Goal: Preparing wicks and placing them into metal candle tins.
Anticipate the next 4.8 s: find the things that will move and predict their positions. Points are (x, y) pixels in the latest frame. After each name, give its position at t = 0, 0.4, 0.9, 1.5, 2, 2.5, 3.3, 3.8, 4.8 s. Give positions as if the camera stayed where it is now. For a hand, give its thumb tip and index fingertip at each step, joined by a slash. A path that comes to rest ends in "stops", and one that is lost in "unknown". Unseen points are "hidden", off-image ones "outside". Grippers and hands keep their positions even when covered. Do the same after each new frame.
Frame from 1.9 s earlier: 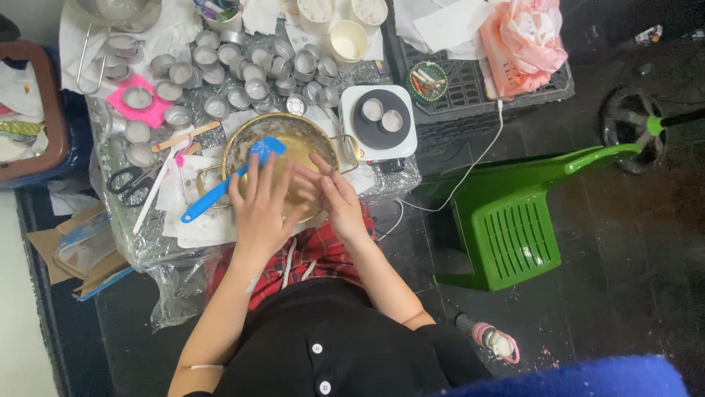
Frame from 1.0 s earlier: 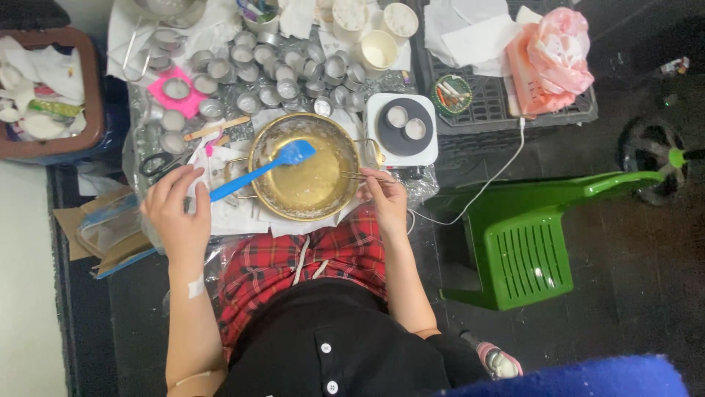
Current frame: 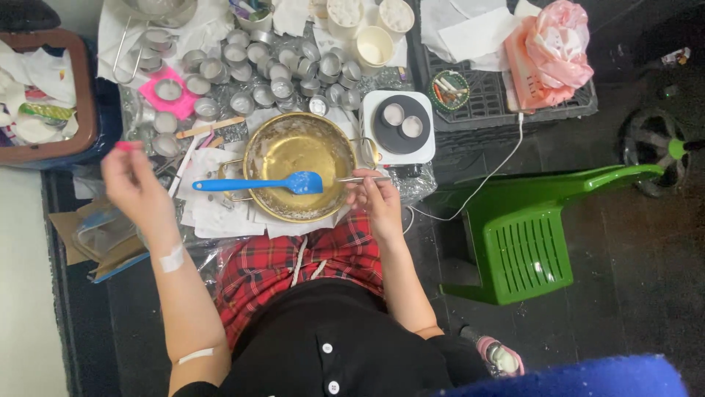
metal tweezers: (361, 179) (343, 186) (349, 186) (340, 175) (421, 132) (413, 122) (424, 135) (423, 136) (391, 146)
pink-handled needle tool: (128, 146) (296, 165) (289, 156) (295, 150) (300, 142) (340, 130) (393, 123) (404, 130) (331, 126)
left hand: (136, 153)/(138, 147) (328, 183)/(308, 159) (297, 158)/(304, 160) (301, 151)/(301, 145) (307, 143)/(307, 135) (346, 132)/(351, 125) (396, 127)/(398, 123) (404, 134)/(403, 131) (352, 137)/(342, 126)
right hand: (368, 180)/(356, 173) (338, 190)/(330, 177) (344, 186)/(339, 183) (333, 180)/(337, 172) (415, 136)/(420, 127) (408, 123)/(412, 115) (426, 138)/(430, 132) (424, 136)/(428, 133) (387, 151)/(389, 142)

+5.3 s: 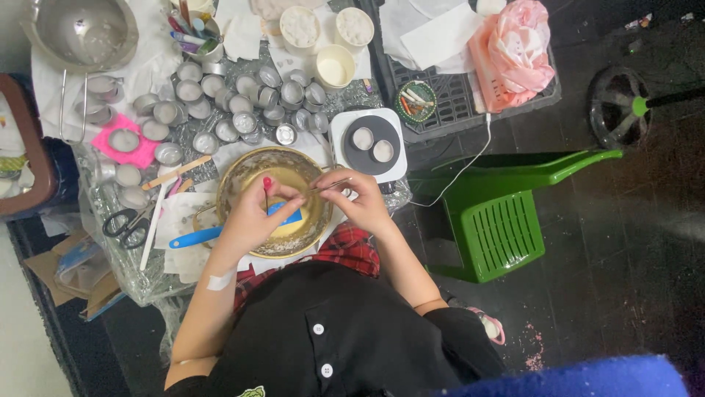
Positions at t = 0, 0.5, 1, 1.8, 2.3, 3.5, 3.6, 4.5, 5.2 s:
metal tweezers: (331, 185) (318, 192) (319, 204) (326, 203) (402, 165) stops
pink-handled needle tool: (268, 185) (270, 203) (277, 204) (231, 183) (271, 172) (376, 153) (376, 151) (379, 158) (384, 155)
left hand: (299, 202)/(284, 196) (294, 197)/(279, 202) (308, 209)/(277, 214) (257, 186)/(245, 185) (277, 171)/(278, 164) (378, 158)/(375, 155) (378, 154)/(375, 151) (382, 163)/(379, 161) (386, 157)/(383, 157)
right hand: (323, 193)/(323, 186) (316, 198)/(317, 186) (310, 210)/(312, 198) (321, 208)/(313, 200) (399, 167)/(405, 161) (394, 166)/(398, 163) stops

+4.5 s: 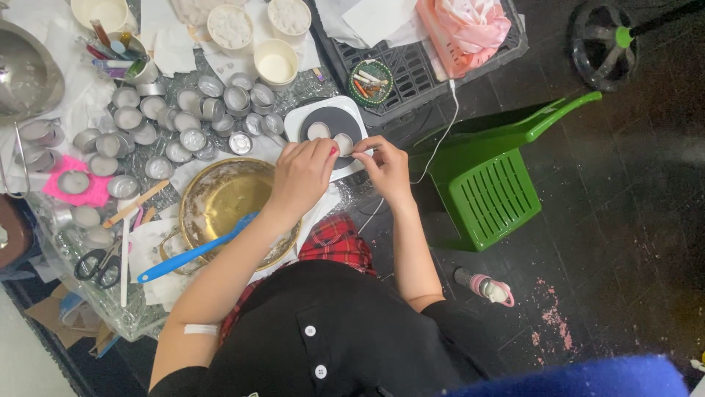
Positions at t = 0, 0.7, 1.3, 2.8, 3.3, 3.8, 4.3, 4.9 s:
metal tweezers: (362, 152) (363, 153) (363, 152) (334, 125) (341, 122) (326, 156) (285, 189) (283, 189)
pink-handled needle tool: (333, 149) (338, 144) (314, 136) (298, 127) (297, 129) (241, 197) (245, 219) (226, 220)
left hand: (337, 153)/(332, 152) (341, 146)/(338, 146) (319, 140)/(319, 139) (301, 129)/(299, 131) (300, 131)/(299, 130) (248, 192)/(252, 188) (246, 235)/(241, 230) (237, 236)/(231, 231)
right hand: (356, 154)/(361, 148) (356, 153)/(361, 149) (357, 153)/(362, 146) (328, 127)/(332, 121) (335, 128)/(340, 119) (317, 163)/(323, 153) (278, 196)/(284, 186) (282, 196)/(289, 187)

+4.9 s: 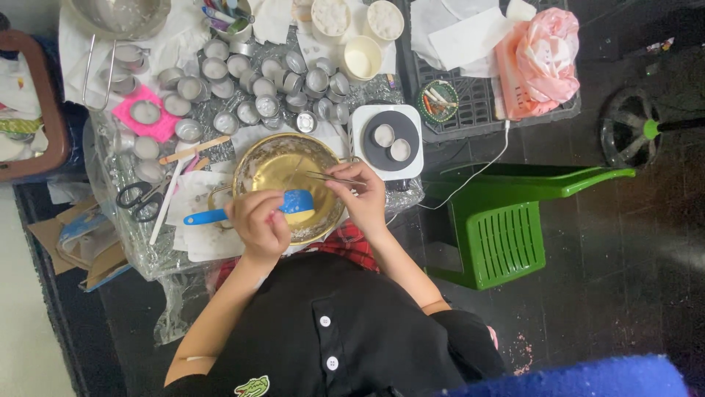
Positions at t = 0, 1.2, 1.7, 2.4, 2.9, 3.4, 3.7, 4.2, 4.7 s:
metal tweezers: (333, 179) (334, 184) (329, 183) (317, 180) (316, 179) (327, 177) (322, 179) (335, 184) (330, 188)
pink-handled needle tool: (282, 190) (303, 184) (306, 182) (304, 190) (305, 182) (295, 181) (304, 192) (292, 181) (299, 195)
left hand: (286, 208)/(284, 201) (298, 186)/(299, 178) (300, 190)/(301, 180) (300, 199)/(305, 189) (299, 193)/(301, 181) (289, 192)/(291, 183) (296, 199)/(299, 190) (285, 191)/(287, 180) (286, 204)/(290, 197)
right hand: (329, 184)/(339, 178) (325, 186)/(327, 179) (327, 188)/(326, 181) (327, 186)/(321, 187) (330, 184)/(320, 185) (337, 186)/(332, 180) stops

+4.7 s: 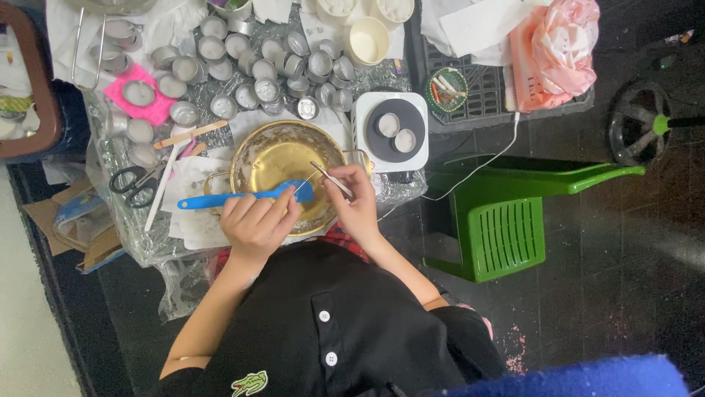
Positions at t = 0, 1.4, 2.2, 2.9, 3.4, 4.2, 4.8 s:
metal tweezers: (332, 179) (339, 180) (331, 184) (322, 186) (332, 179) (439, 171) (425, 162)
pink-handled needle tool: (300, 186) (283, 183) (298, 180) (296, 184) (288, 183) (316, 168) (393, 149)
left hand: (286, 195)/(291, 188) (274, 193)/(276, 187) (289, 194)/(292, 182) (286, 198)/(290, 187) (281, 198)/(286, 186) (307, 174)/(313, 168) (383, 155)/(384, 151)
right hand: (327, 183)/(332, 175) (334, 183)/(332, 174) (331, 187)/(337, 185) (319, 191)/(324, 184) (328, 182)/(333, 174) (432, 172)/(438, 161) (426, 165)/(429, 160)

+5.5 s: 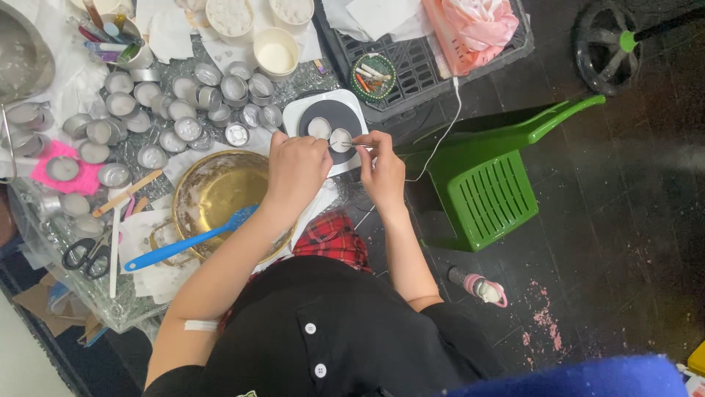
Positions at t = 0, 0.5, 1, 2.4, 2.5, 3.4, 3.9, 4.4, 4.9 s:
left hand: (327, 156)/(322, 159) (325, 154)/(322, 158) (323, 153)/(319, 155) (331, 149)/(325, 153) (331, 148)/(326, 151) (331, 149)/(324, 152) (334, 151)/(328, 153) (341, 153)/(336, 149) (324, 147)/(318, 148)

